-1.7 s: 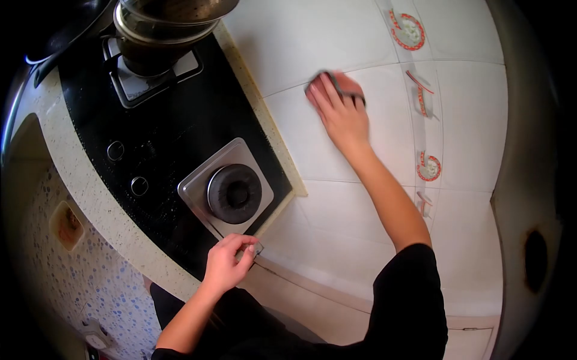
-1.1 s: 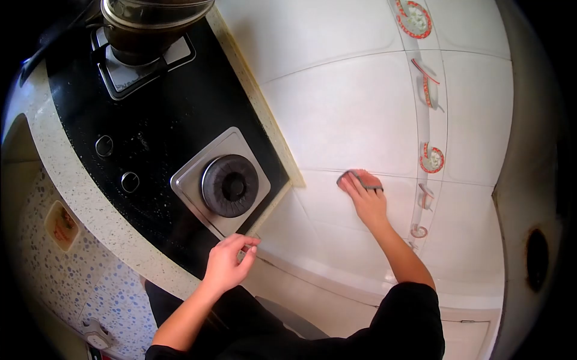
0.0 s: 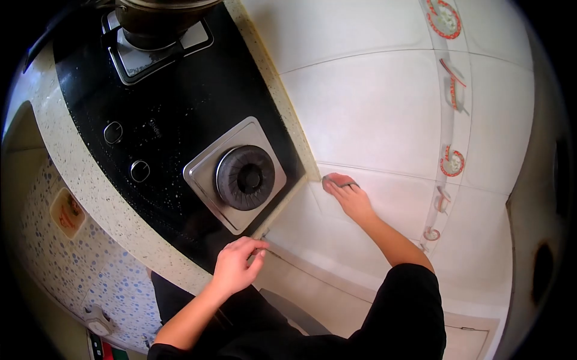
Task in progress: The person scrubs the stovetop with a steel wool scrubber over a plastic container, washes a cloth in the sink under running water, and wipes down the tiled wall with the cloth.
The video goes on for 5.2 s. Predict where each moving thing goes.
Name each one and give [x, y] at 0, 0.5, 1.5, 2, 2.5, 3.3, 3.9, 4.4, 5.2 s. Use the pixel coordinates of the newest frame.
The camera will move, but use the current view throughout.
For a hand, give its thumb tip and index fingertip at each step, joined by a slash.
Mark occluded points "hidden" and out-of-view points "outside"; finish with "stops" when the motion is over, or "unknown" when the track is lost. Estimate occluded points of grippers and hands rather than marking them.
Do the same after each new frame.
pink cloth with dark trim: [339, 184] [292, 39] [394, 120] [418, 208] [357, 184] [423, 215] [327, 38] outside [482, 35]
left hand: [263, 253]/[265, 247] [253, 253]/[255, 246] [269, 262]/[274, 256] [275, 266]/[279, 260] [273, 262]/[276, 256] [281, 259]/[286, 253] [242, 256]/[245, 248] [242, 252]/[245, 243] [238, 232]/[243, 221]
right hand: [341, 192]/[328, 181] [292, 62]/[280, 42] [386, 135]/[386, 110] [400, 205]/[409, 195] [347, 191]/[346, 176] [406, 209]/[419, 202] [321, 57]/[311, 34] outside [456, 43]/[460, 6]

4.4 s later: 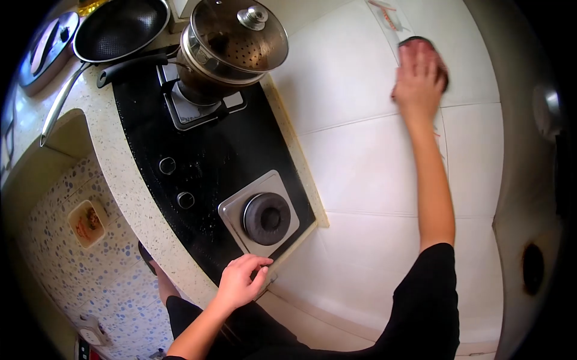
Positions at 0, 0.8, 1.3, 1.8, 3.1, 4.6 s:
pink cloth with dark trim: [422, 65] [449, 89] [355, 30] [450, 36] [454, 14] [299, 107]
left hand: [265, 270]/[268, 263] [265, 252]/[269, 245] [251, 244]/[255, 237] [260, 226]/[264, 219] [266, 210]/[270, 206] [268, 231]/[272, 225]
right hand: [400, 71]/[402, 46] [429, 102]/[430, 71] [346, 51]/[339, 24] [433, 51]/[431, 20] [441, 27]/[438, 0] [298, 122]/[291, 113]

